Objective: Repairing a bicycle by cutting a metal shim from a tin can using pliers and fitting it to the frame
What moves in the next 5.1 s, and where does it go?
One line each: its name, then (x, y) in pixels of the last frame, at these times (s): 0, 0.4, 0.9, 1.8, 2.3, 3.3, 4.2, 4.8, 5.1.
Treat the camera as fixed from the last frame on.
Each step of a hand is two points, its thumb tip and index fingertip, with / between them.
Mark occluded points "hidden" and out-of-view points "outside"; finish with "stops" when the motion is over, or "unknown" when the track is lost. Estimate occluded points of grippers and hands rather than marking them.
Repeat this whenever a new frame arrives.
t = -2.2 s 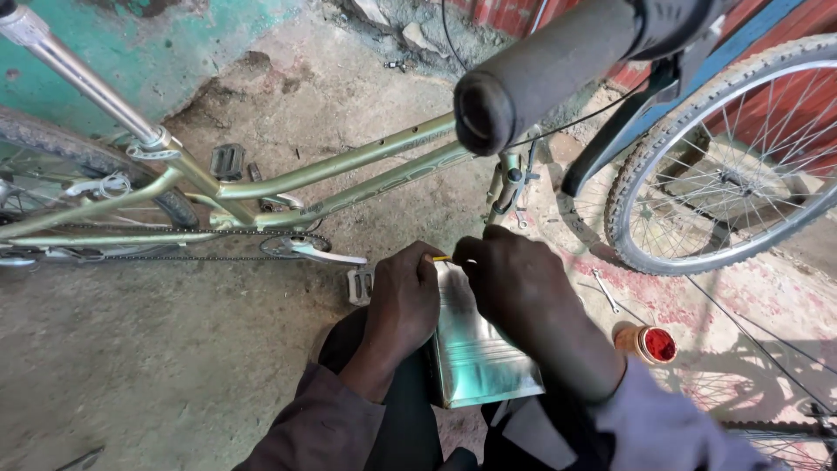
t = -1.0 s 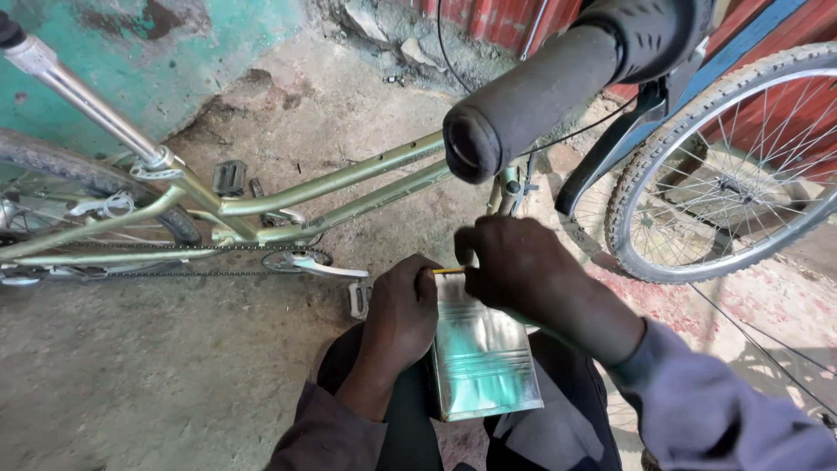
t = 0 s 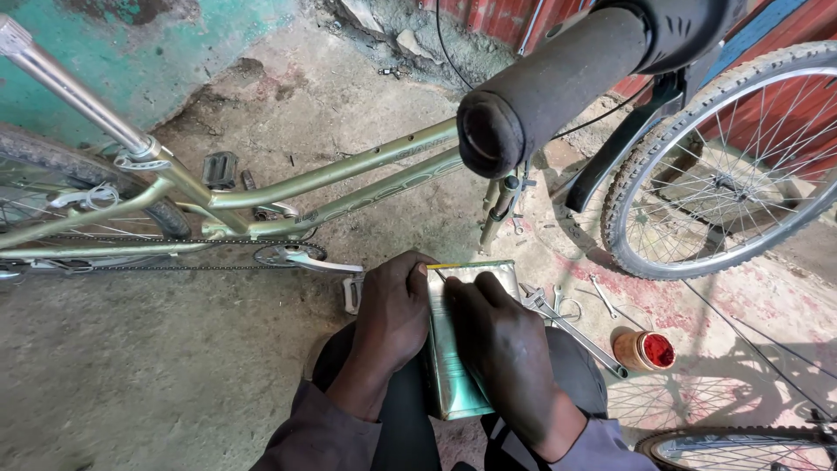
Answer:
rectangular silver tin can: (466, 341) (483, 345) (464, 343) (474, 346) (480, 343) (470, 340) (475, 341) stops
thin metal cutting blade: (442, 277) (442, 267) (436, 277) (434, 269) (436, 269) (505, 269) (497, 269) stops
left hand: (418, 268)/(438, 271) (420, 264)/(444, 268) (415, 266)/(437, 267) (409, 270)/(434, 269) (414, 271)/(437, 273) (479, 263)/(480, 268) (467, 265)/(466, 267) (472, 267)/(472, 276) (469, 264)/(471, 269)
right hand: (455, 318)/(447, 299) (451, 260)/(456, 265) (461, 318)/(443, 286) (458, 290)/(448, 282) (458, 274)/(450, 271) (531, 299)/(511, 275) (528, 297)/(514, 288) (531, 259)/(541, 263) (503, 259)/(519, 261)

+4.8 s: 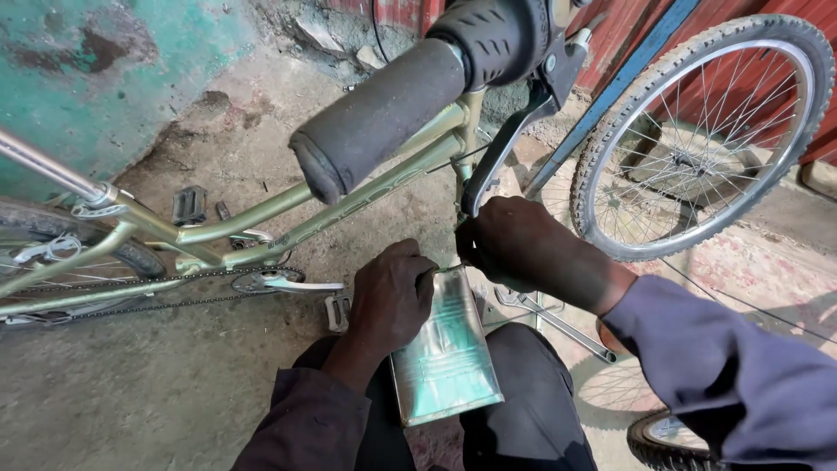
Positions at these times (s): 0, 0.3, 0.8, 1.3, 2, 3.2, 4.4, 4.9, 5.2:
rectangular silver tin can: (443, 347) (443, 346) (442, 346) (442, 346) (437, 341) (420, 347) (461, 330) (437, 354) (433, 356)
thin metal cutting blade: (454, 267) (452, 267) (453, 275) (451, 268) (493, 256) (484, 273) hidden (508, 283) (510, 293)
left hand: (430, 272)/(432, 281) (427, 270)/(431, 274) (427, 269)/(429, 273) (429, 273)/(432, 276) (426, 254)/(423, 262) (458, 270)/(440, 254) (397, 250)/(420, 249) (458, 282)/(445, 270) (450, 266)/(454, 269)
right hand: (487, 258)/(497, 260) (460, 262)/(477, 261) (473, 306)/(475, 300) (450, 247)/(468, 240) (498, 278)/(489, 274) (443, 332)/(479, 313) (514, 286)/(475, 283) (468, 316)/(493, 326) (467, 327)/(491, 337)

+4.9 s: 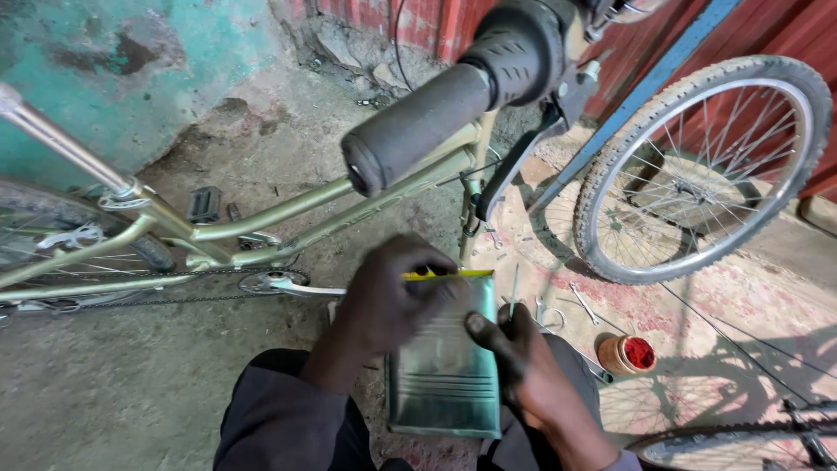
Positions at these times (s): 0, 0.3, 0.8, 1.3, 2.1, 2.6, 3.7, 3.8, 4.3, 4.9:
rectangular silver tin can: (443, 353) (439, 355) (470, 374) (467, 373) (437, 375) (431, 366) (424, 358) (420, 357) (432, 373) (446, 365)
thin metal cutting blade: (514, 290) (515, 300) (533, 311) (520, 339) (438, 319) (441, 305) (418, 285) (418, 286) (447, 306) (448, 292)
left hand: (468, 284)/(455, 273) (461, 268)/(464, 273) (452, 291)/(459, 299) (430, 289)/(453, 297) (409, 304)/(435, 302) (416, 289)/(431, 291) (397, 276)/(418, 280) (395, 276)/(414, 279) (427, 298)/(446, 299) (423, 296)/(450, 298)
right hand: (475, 319)/(497, 331) (473, 330)/(495, 343) (527, 335)/(527, 340) (529, 351)/(519, 330) (460, 353)/(449, 325) (461, 345)/(449, 311) (427, 318)/(423, 292) (435, 319)/(428, 294) (461, 398)/(455, 360) (485, 352)/(478, 329)

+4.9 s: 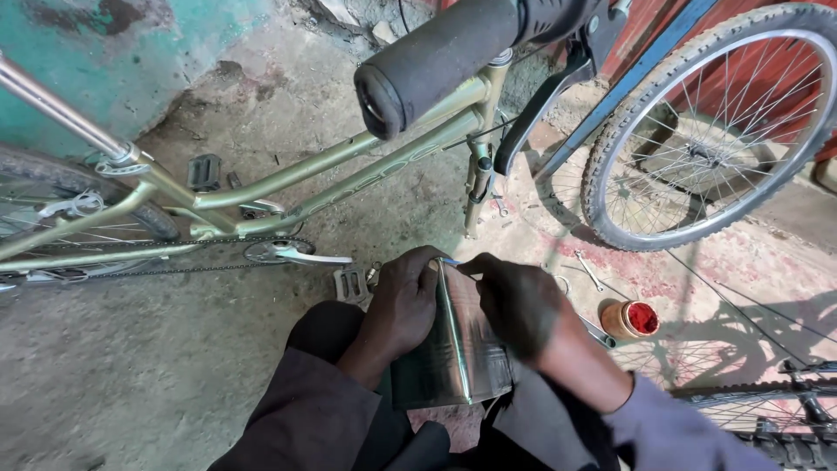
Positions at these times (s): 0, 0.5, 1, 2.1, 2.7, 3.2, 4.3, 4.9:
rectangular silver tin can: (450, 335) (430, 339) (425, 341) (440, 338) (435, 341) (431, 342) (438, 335) (441, 337)
thin metal cutting blade: (451, 263) (445, 273) hidden (454, 273) (455, 276) (453, 277) (460, 288) (461, 288)
left hand: (426, 266)/(453, 269) (431, 262)/(441, 273) (419, 274)/(425, 283) (447, 284)/(445, 262) (444, 283)/(442, 281) (441, 281)/(448, 273) (443, 272)/(443, 269) (442, 272)/(454, 272)
right hand: (489, 322)/(482, 299) (439, 306)/(444, 283) (434, 312)/(446, 258) (471, 298)/(464, 285) (473, 312)/(464, 286) (449, 302)/(455, 287) (492, 292)/(462, 256) (483, 281)/(463, 260)

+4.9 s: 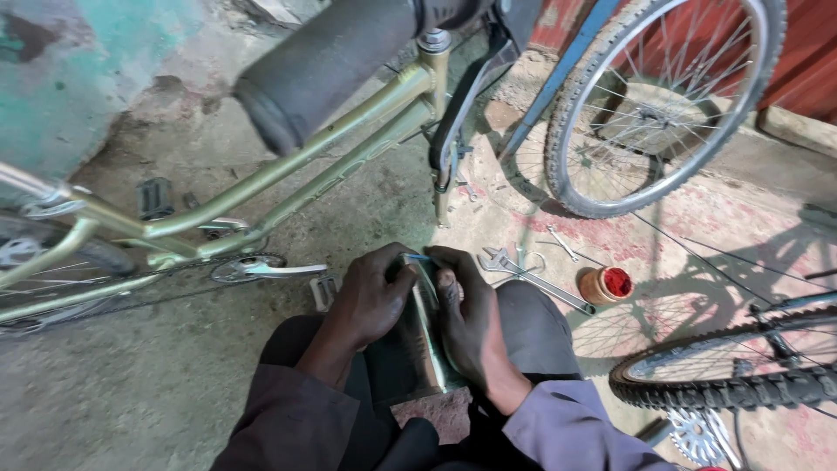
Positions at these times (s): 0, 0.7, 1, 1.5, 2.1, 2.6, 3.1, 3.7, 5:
thin metal cutting blade: (430, 279) (437, 263) (428, 255) (418, 260) (425, 254) (414, 260) (420, 257) (416, 263) (405, 283)
left hand: (410, 264)/(424, 262) (415, 258)/(416, 269) (411, 261)/(419, 261) (409, 257)/(418, 264) (404, 265)/(422, 262) (404, 257)/(418, 267) (402, 259)/(419, 266) (404, 262)/(420, 258) (392, 278)/(405, 277)
right hand: (450, 269)/(430, 249) (456, 275)/(455, 279) (453, 260)/(450, 256) (425, 291)/(418, 267) (436, 247)/(443, 247) (432, 294)/(420, 264) (448, 258)/(422, 255) (430, 290)/(418, 266) (426, 329)/(405, 286)

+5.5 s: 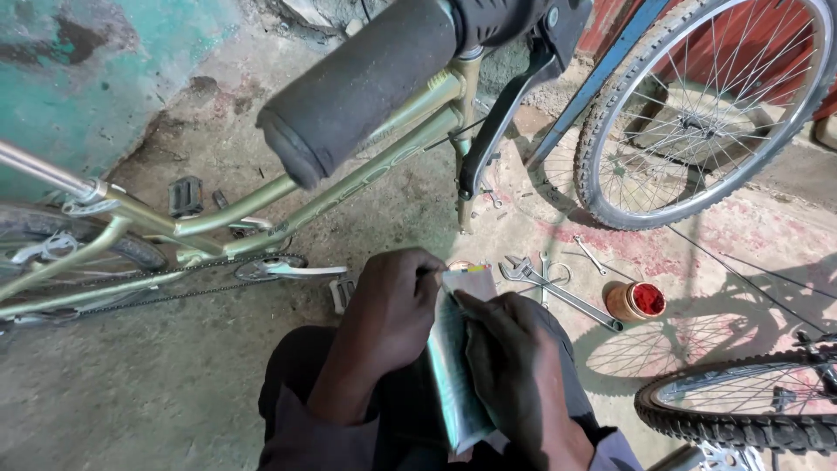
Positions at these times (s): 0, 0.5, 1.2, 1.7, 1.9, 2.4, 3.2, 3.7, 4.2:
rectangular silver tin can: (452, 358) (449, 352) (437, 347) (454, 351) (458, 350) (441, 350) (459, 351) (444, 359) (444, 353)
thin metal cutting blade: (449, 289) (445, 286) (433, 272) (431, 267) (439, 261) (435, 276) (431, 265) (444, 284) (440, 276)
left hand: (433, 274)/(446, 273) (420, 250)/(410, 295) (408, 244)/(414, 280) (395, 250)/(421, 278) (395, 250)/(424, 277) (407, 251)/(395, 291) (403, 255)/(426, 283) (416, 266)/(395, 292) (413, 260)/(411, 287)
right hand: (470, 326)/(451, 291) (460, 318)/(448, 294) (435, 296)/(442, 294) (462, 269)/(458, 268) (454, 252)/(454, 247) (456, 306)/(447, 290) (455, 258)/(446, 263) (480, 318)/(450, 289) (456, 308)/(444, 289)

